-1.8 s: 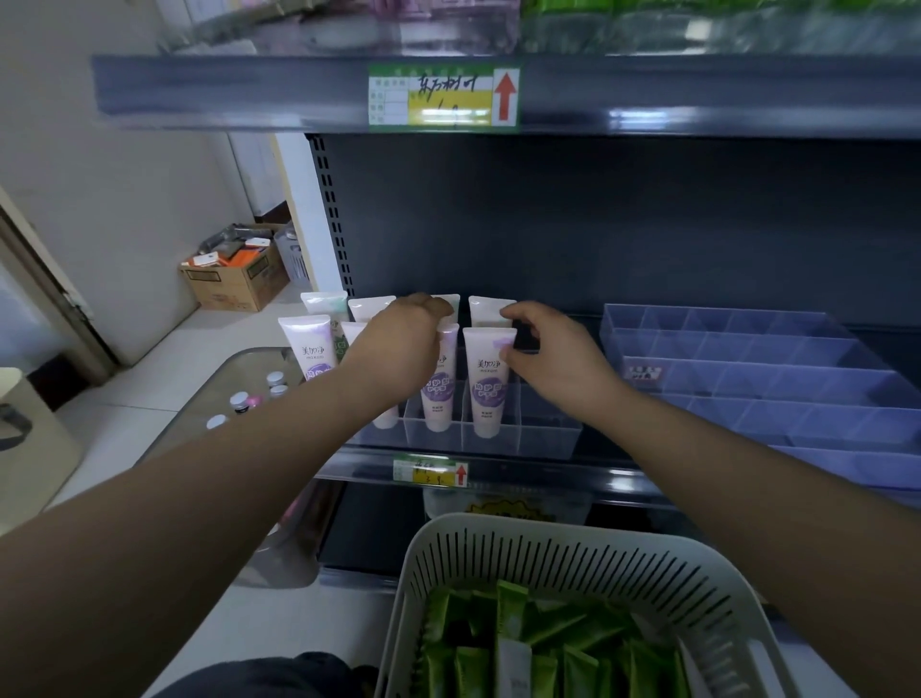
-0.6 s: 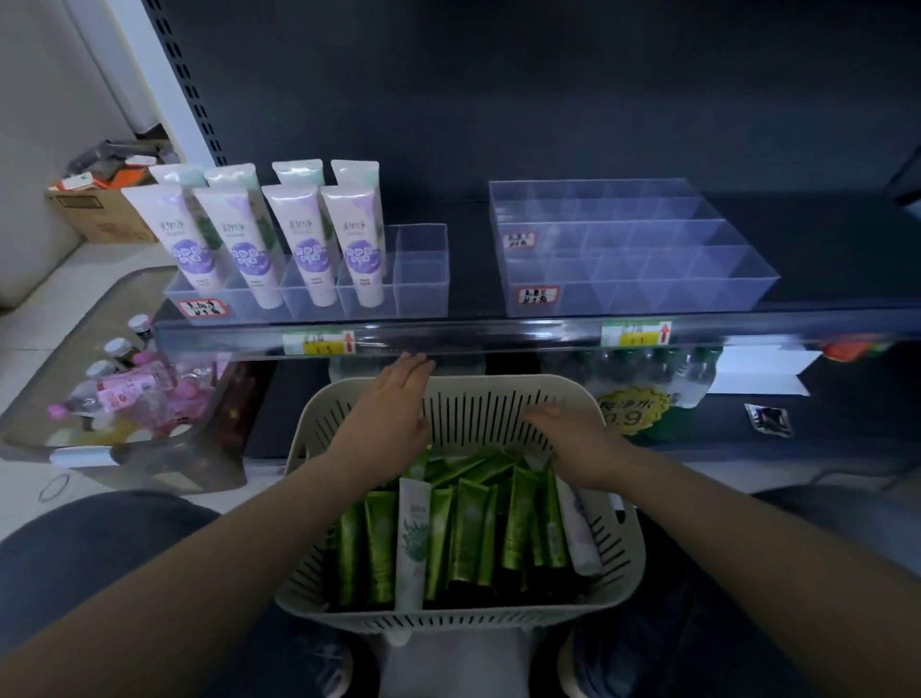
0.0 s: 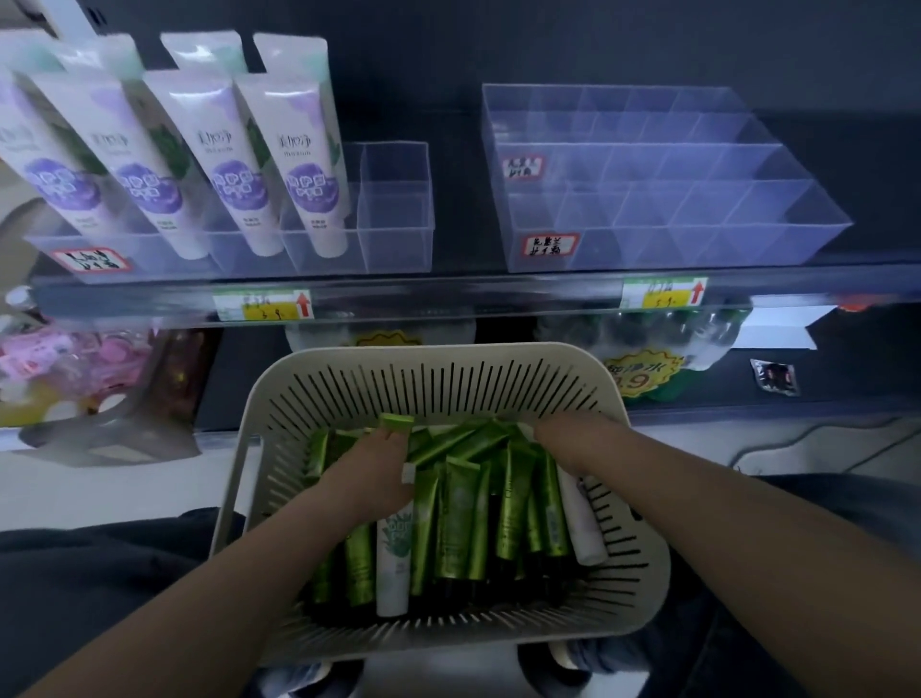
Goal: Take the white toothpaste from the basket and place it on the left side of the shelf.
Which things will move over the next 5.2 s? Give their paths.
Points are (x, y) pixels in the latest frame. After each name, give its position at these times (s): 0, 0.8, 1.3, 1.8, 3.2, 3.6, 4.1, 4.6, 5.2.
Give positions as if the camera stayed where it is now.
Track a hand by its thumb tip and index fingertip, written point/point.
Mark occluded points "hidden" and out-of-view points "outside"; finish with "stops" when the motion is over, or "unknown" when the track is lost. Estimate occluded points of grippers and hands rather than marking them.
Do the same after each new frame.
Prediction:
white tube with green leaf print: (394, 544) (395, 547) (394, 541) (389, 400) (374, 15) (365, 45) (368, 55) stops
white tube with purple label: (580, 515) (570, 516) (543, 512) (478, 394) (396, 142) (388, 159) (382, 160) (388, 169) (388, 169)
left hand: (418, 479)/(408, 431) (403, 492)/(400, 470) (400, 495)/(404, 474) (391, 356)/(391, 333) outside (359, 34)/(366, 20) (355, 56)/(368, 53) (346, 27)/outside (367, 84)/outside
right hand: (539, 450)/(542, 435) (557, 475)/(549, 453) (524, 481)/(519, 458) (476, 357)/(486, 329) (385, 93)/(379, 64) (379, 104)/(369, 86) (375, 92)/(364, 80) (367, 61)/(375, 11) (405, 98)/outside

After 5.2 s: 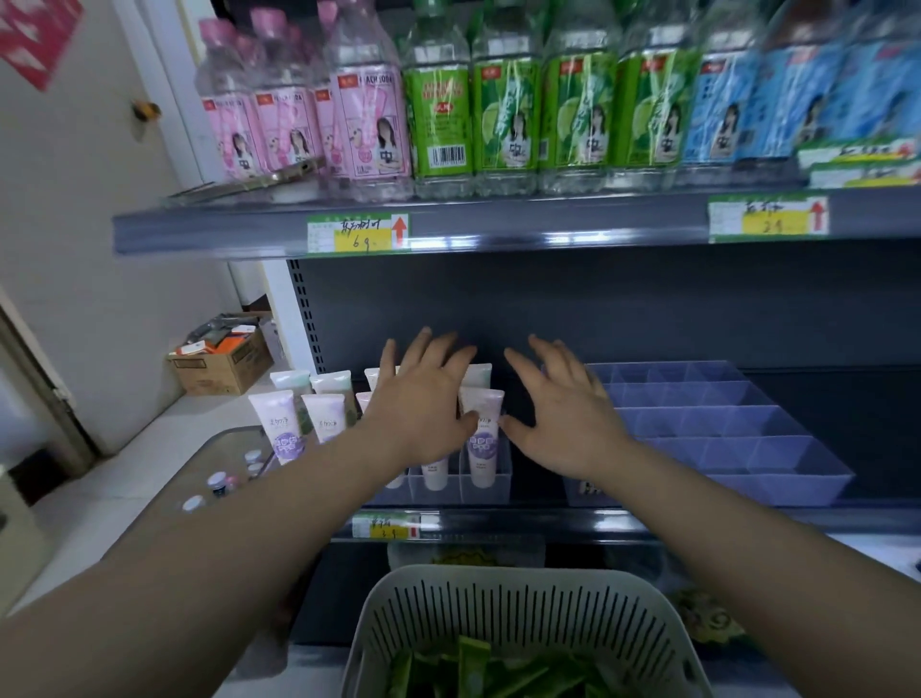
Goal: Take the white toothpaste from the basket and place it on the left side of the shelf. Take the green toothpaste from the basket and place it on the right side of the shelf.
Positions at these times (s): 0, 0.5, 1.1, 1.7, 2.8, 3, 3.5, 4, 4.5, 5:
shiny green tube: hidden outside outside outside outside outside (547, 612) (599, 440) (575, 354) (561, 332)
shiny green tube: hidden outside outside outside outside outside (601, 631) (648, 471) (613, 363) (583, 331)
left hand: (479, 408)/(472, 337) (504, 544)/(484, 444) (501, 675)/(484, 575) (481, 697)/(456, 642) (486, 675)/(488, 658) (489, 662)/(490, 653) (542, 570)/(551, 561) (589, 400)/(601, 395) (567, 323)/(575, 318) (561, 305)/(564, 302)
right hand: (499, 414)/(508, 342) (534, 544)/(539, 448) outside/(537, 596) outside/(528, 694) outside outside/(539, 684) (589, 602)/(585, 587) (642, 433)/(639, 433) (619, 331)/(614, 328) (585, 305)/(584, 302)

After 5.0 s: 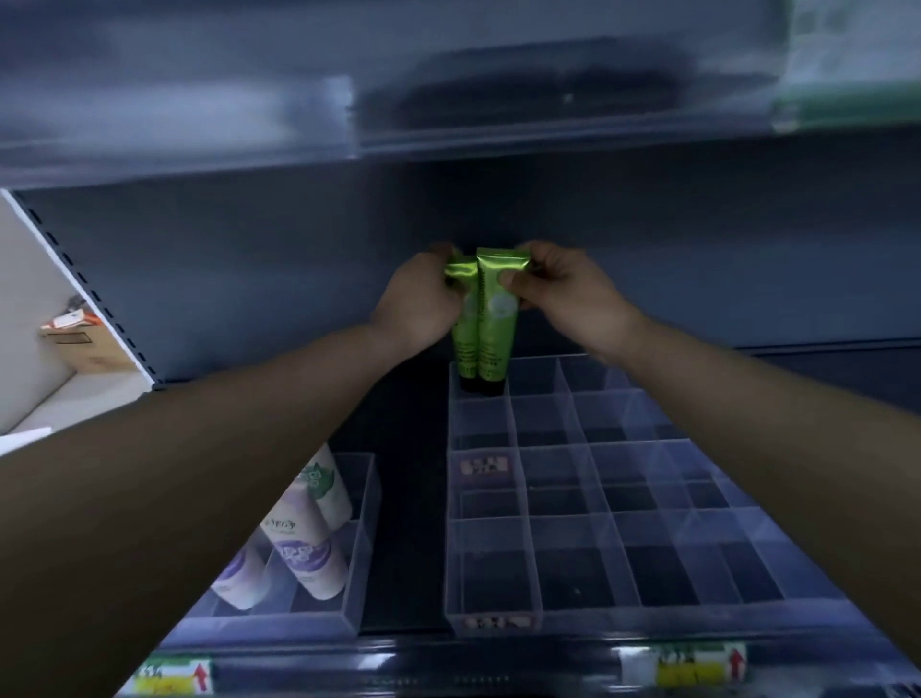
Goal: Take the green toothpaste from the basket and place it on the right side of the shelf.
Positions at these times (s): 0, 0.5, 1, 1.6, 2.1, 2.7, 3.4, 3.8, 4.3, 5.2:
shiny green tube: (465, 321) (463, 345) (463, 354) stops
shiny green tube: (498, 319) (487, 353) (489, 361) (489, 374) stops
left hand: (461, 276)/(469, 270) (452, 304)/(467, 303) (453, 312)/(463, 305) (447, 330)/(450, 289) (406, 454)/(404, 344) outside outside outside outside outside
right hand: (500, 276)/(496, 273) (483, 316)/(478, 316) (488, 322)/(477, 312) (482, 347)/(480, 280) (435, 502)/(431, 369) outside outside outside outside outside

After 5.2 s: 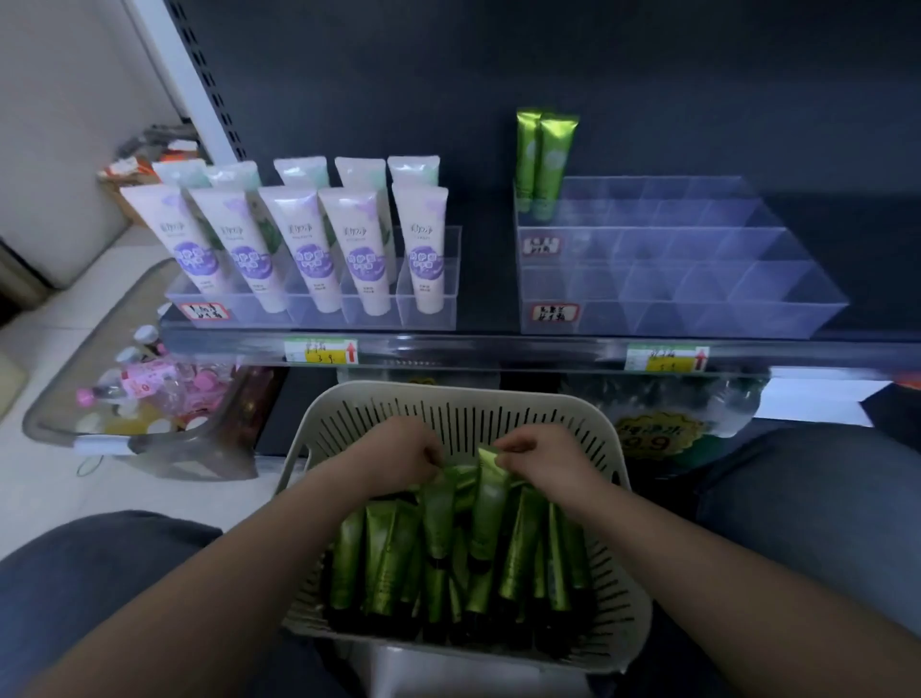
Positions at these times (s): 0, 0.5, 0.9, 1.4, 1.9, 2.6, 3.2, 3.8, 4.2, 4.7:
shiny green tube: (437, 515) (543, 348) (600, 212) (617, 118) (601, 124) (580, 168) stops
shiny green tube: (489, 507) (596, 373) (641, 241) (639, 128) (631, 121) (601, 169) stops
left hand: (440, 468)/(444, 461) (539, 292)/(542, 303) (600, 126)/(603, 147) (620, 45)/(629, 55) (610, 63)/(616, 72) (590, 105)/(596, 118) (581, 122)/(599, 91) (555, 187)/(559, 102) (506, 303)/(501, 204) (450, 459)/(445, 386)
right hand: (495, 458)/(488, 445) (600, 319)/(597, 314) (650, 180)/(649, 171) (661, 79)/(657, 69) (659, 80)/(643, 74) (624, 125)/(607, 122) (619, 143)/(613, 101) (561, 206)/(582, 117) (504, 314)/(519, 215) (476, 483)/(484, 401)

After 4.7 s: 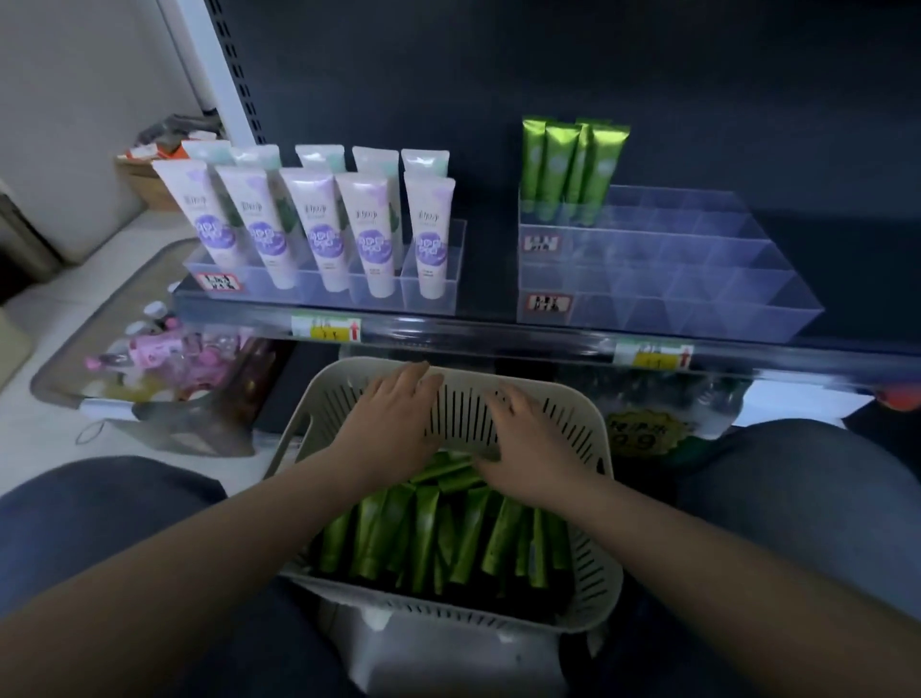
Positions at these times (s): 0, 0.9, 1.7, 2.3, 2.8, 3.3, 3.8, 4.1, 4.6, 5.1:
shiny green tube: hidden (379, 550) (386, 536) (426, 495) (526, 369) (629, 239) (677, 139) (663, 123) (634, 162) (627, 171)
shiny green tube: (469, 535) (469, 535) (460, 543) (485, 490) (579, 389) (685, 260) (717, 161) (711, 124) (667, 157) (647, 178)
left hand: (442, 435)/(441, 366) (400, 501)/(404, 482) (399, 498)/(414, 472) (425, 458)/(437, 450) (529, 336)/(543, 327) (647, 186)/(652, 167) (691, 95)/(700, 90) (670, 83)/(683, 69) (645, 128)/(655, 122) (627, 138)/(644, 129)
right hand: (465, 458)/(477, 383) (459, 516)/(471, 482) (457, 512)/(460, 484) (483, 472)/(483, 452) (579, 360)/(580, 347) (698, 221)/(689, 209) (727, 130)/(730, 116) (728, 104)/(726, 85) (684, 137)/(675, 127) (670, 150)/(653, 137)

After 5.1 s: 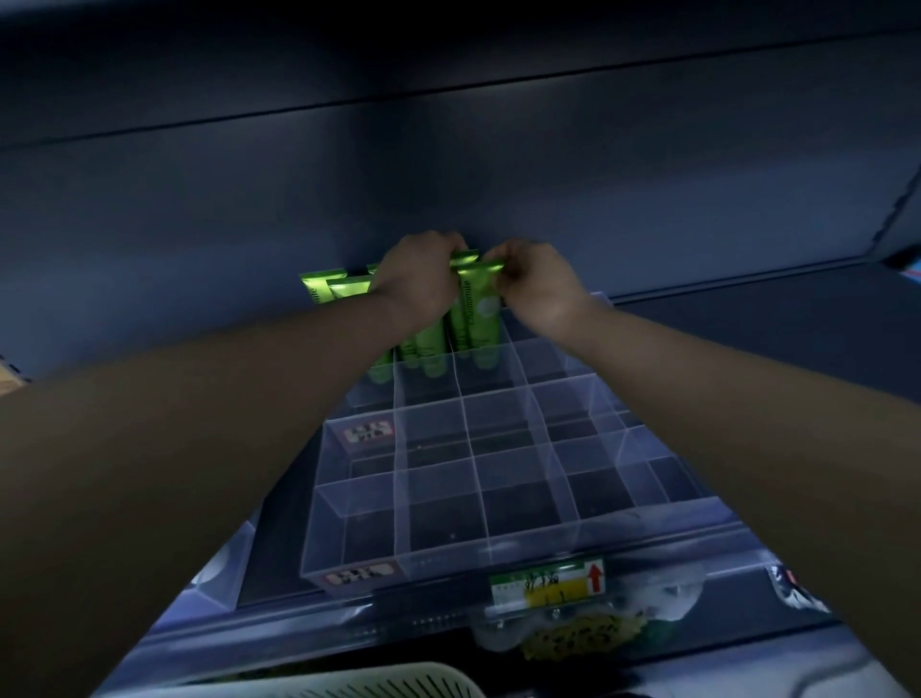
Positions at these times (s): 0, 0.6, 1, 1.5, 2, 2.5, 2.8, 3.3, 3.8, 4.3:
left hand: (442, 274)/(464, 255) (433, 280)/(436, 220) (376, 390)/(373, 279) outside/(193, 537) outside outside outside outside outside outside
right hand: (500, 276)/(477, 263) (482, 308)/(478, 251) (400, 411)/(396, 296) outside/(245, 540) outside outside outside outside outside outside

